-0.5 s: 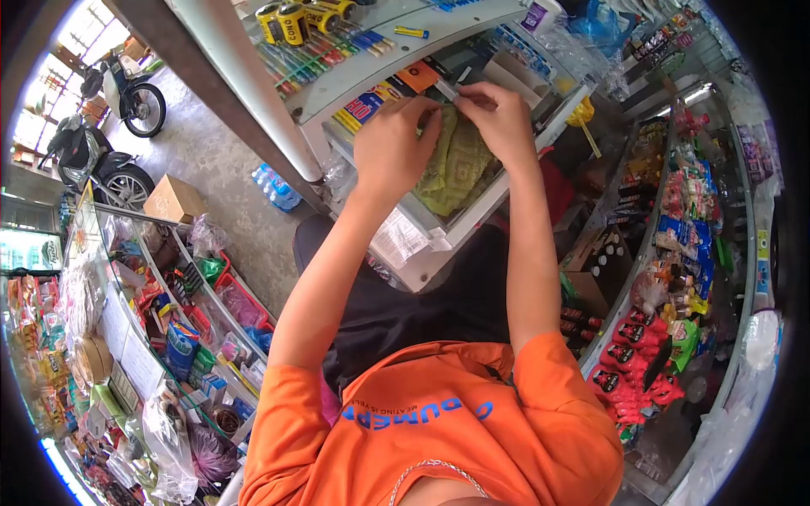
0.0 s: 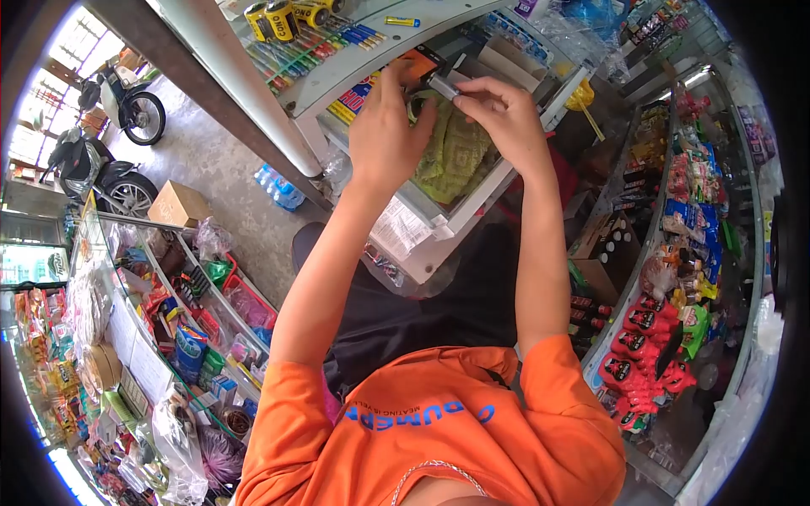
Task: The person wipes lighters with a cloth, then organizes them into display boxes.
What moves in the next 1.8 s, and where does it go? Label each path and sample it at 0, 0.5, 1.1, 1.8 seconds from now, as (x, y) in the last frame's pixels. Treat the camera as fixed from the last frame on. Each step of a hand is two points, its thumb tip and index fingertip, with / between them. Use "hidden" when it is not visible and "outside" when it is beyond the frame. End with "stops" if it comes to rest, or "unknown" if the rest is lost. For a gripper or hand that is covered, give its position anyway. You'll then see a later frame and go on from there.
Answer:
silver lighter: (443, 86) (428, 88) (416, 89) (413, 82)
left hand: (431, 99)/(424, 73) (434, 105)/(417, 88) (424, 99)/(410, 86) (423, 110)/(395, 57)
right hand: (460, 100)/(457, 88) (450, 103)/(460, 86) (461, 97)/(470, 97) (432, 102)/(429, 64)

